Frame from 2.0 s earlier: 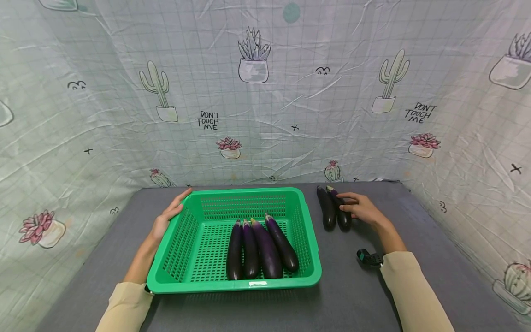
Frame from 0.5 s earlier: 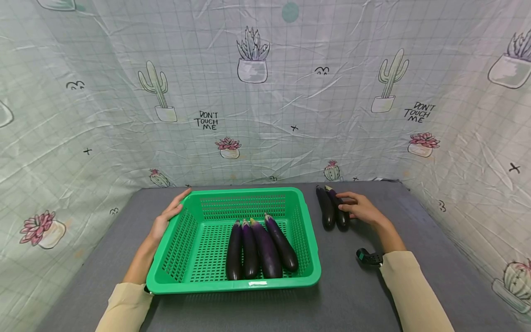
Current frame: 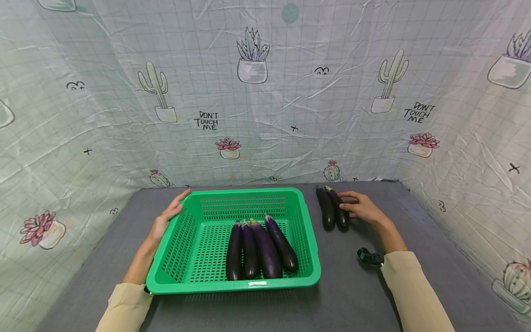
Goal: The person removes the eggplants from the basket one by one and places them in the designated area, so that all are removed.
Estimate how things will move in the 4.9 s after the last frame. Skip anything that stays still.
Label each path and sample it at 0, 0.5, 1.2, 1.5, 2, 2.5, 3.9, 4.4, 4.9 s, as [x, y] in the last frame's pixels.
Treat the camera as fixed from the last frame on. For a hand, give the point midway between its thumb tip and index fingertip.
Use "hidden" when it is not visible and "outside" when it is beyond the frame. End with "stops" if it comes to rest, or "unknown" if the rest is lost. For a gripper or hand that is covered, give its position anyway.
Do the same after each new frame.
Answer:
right hand: [338, 200] [343, 191] [342, 181] [339, 178] [319, 177] [270, 172] [222, 227] [218, 234] [212, 242]

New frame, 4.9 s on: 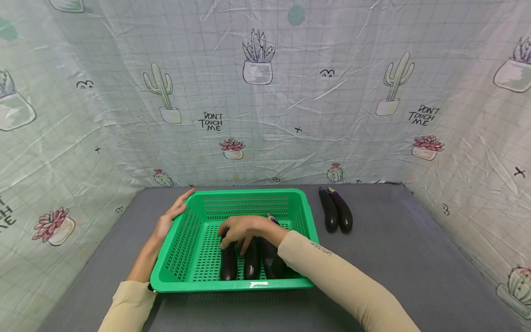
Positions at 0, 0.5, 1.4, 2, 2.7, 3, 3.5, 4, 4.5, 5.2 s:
dark purple eggplant: [228, 253] [228, 253] [224, 248] [219, 240] [215, 220] [219, 210] [246, 194] [274, 184] [312, 184] [336, 190]
right hand: [216, 242] [213, 248] [212, 237] [212, 225] [216, 205] [222, 195] [247, 179] [277, 167] [313, 166] [336, 171]

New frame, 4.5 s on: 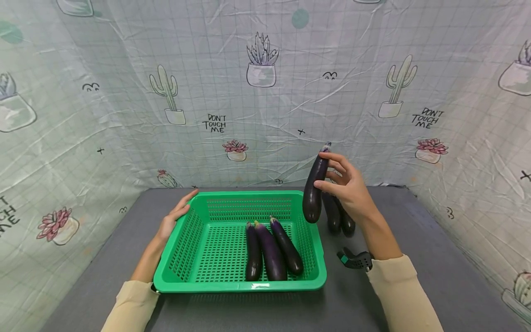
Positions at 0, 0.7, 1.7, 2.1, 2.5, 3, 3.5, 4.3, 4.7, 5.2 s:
dark purple eggplant: [314, 186] [339, 193] [362, 190] [369, 193] [368, 199] [366, 205] [364, 206] [361, 209] [358, 211] [356, 211]
right hand: [316, 168] [339, 173] [360, 175] [365, 182] [363, 188] [361, 195] [360, 196] [358, 200] [355, 202] [354, 203]

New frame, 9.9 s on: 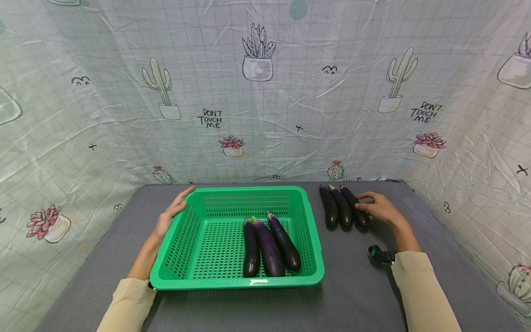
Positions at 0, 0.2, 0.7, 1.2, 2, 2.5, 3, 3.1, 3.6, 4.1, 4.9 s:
right hand: [355, 202] [356, 202] [356, 203] [356, 203] [359, 199] [358, 185] [347, 179] [344, 179] [331, 182] [307, 183] [250, 193]

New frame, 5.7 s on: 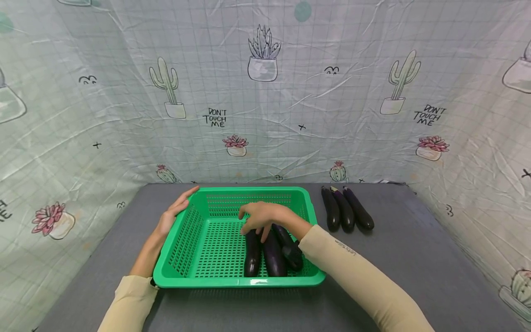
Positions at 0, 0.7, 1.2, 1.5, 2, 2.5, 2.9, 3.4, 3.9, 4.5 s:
dark purple eggplant: [252, 249] [247, 249] [247, 249] [247, 248] [247, 249] [245, 247] [244, 241] [246, 235] [247, 228] [258, 219]
right hand: [236, 225] [232, 235] [232, 241] [232, 240] [231, 238] [229, 234] [228, 228] [229, 221] [232, 212] [246, 203]

